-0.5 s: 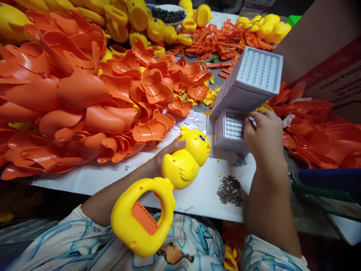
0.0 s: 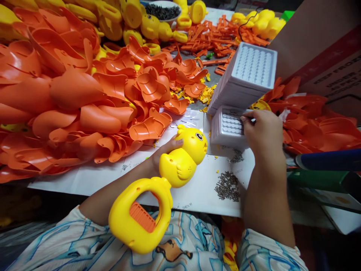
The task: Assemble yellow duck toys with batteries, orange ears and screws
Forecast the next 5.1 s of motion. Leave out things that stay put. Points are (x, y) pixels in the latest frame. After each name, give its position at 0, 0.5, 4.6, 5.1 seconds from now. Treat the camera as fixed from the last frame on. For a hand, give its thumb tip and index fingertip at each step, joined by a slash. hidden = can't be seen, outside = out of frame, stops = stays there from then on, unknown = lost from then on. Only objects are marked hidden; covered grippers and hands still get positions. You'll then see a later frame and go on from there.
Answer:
button battery: (242, 118) (209, 149) hidden hidden
right hand: (244, 119)/(241, 117) (207, 146)/(204, 149) (192, 111)/(190, 110) (187, 109)/(190, 104)

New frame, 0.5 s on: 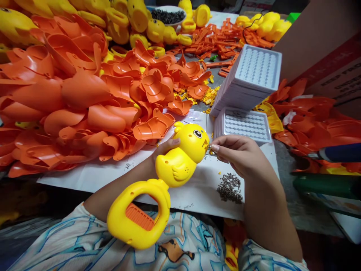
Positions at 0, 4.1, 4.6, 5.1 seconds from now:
right hand: (209, 147)/(207, 150) (195, 112)/(193, 111) (190, 110)/(193, 105) (193, 139)/(191, 126)

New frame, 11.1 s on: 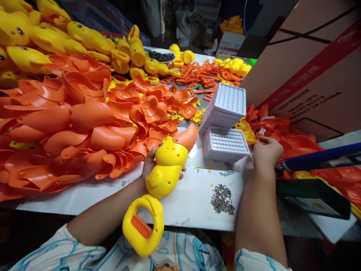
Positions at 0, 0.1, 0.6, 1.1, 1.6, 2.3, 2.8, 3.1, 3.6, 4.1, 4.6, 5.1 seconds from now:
yellow duck toy: (161, 183) (161, 183) (171, 192) (173, 198) (176, 199) (167, 190) (149, 169) (146, 168) (159, 173) (164, 178) (166, 180) (166, 181)
yellow battery cover: hidden hidden hidden hidden hidden hidden (162, 136) (158, 134) (173, 143) (180, 153) hidden hidden
narrow orange beak piece: (187, 138) (187, 137) (197, 150) hidden hidden hidden (172, 122) (168, 120) (180, 130) (188, 136) (190, 138) (186, 136)
wide orange beak piece: hidden hidden (217, 137) (200, 149) (197, 153) (190, 142) (150, 114) (147, 112) (162, 122) (171, 127) (175, 131) (171, 130)
white plastic pull tab: hidden hidden hidden hidden hidden hidden (182, 148) (182, 146) (169, 143) (208, 149) (201, 155) (205, 161)
left hand: (154, 146)/(181, 156) (154, 147)/(181, 156) (173, 161)/(187, 162) (185, 179)/(186, 155) (191, 184)/(185, 156) (176, 170)/(175, 156) (132, 133)/(158, 129) (130, 131)/(155, 127) (147, 137)/(170, 142) (157, 146)/(178, 151) (165, 150)/(180, 152) (163, 150)/(178, 154)

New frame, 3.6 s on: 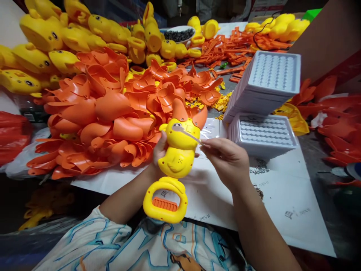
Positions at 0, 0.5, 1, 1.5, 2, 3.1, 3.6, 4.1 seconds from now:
yellow duck toy: (176, 166) (181, 171) (184, 174) (183, 175) (183, 175) (181, 176) (202, 181) (210, 191)
yellow battery cover: (192, 133) (200, 145) hidden hidden hidden hidden hidden hidden
narrow orange beak piece: (200, 118) (210, 125) (212, 128) (207, 125) (205, 123) (209, 125) (210, 120) (219, 123)
wide orange beak piece: (179, 110) (189, 115) (193, 119) (189, 119) (188, 119) (188, 119) (186, 125) (190, 129)
white plastic pull tab: (186, 133) (237, 141) (226, 148) (231, 156) (225, 152) (202, 182) (185, 174) (182, 169)
left hand: (162, 127)/(188, 132) (173, 136)/(197, 142) (182, 142)/(199, 144) (179, 142)/(197, 146) (181, 143)/(193, 145) (176, 144)/(197, 146) (189, 159)/(188, 133) (192, 170)/(187, 143)
right hand: (205, 147)/(201, 142) (214, 149)/(212, 146) (211, 148)/(211, 145) (209, 147)/(208, 150) (208, 147)/(206, 148) (203, 153)/(208, 147) (206, 150)/(208, 132) (218, 153)/(215, 139)

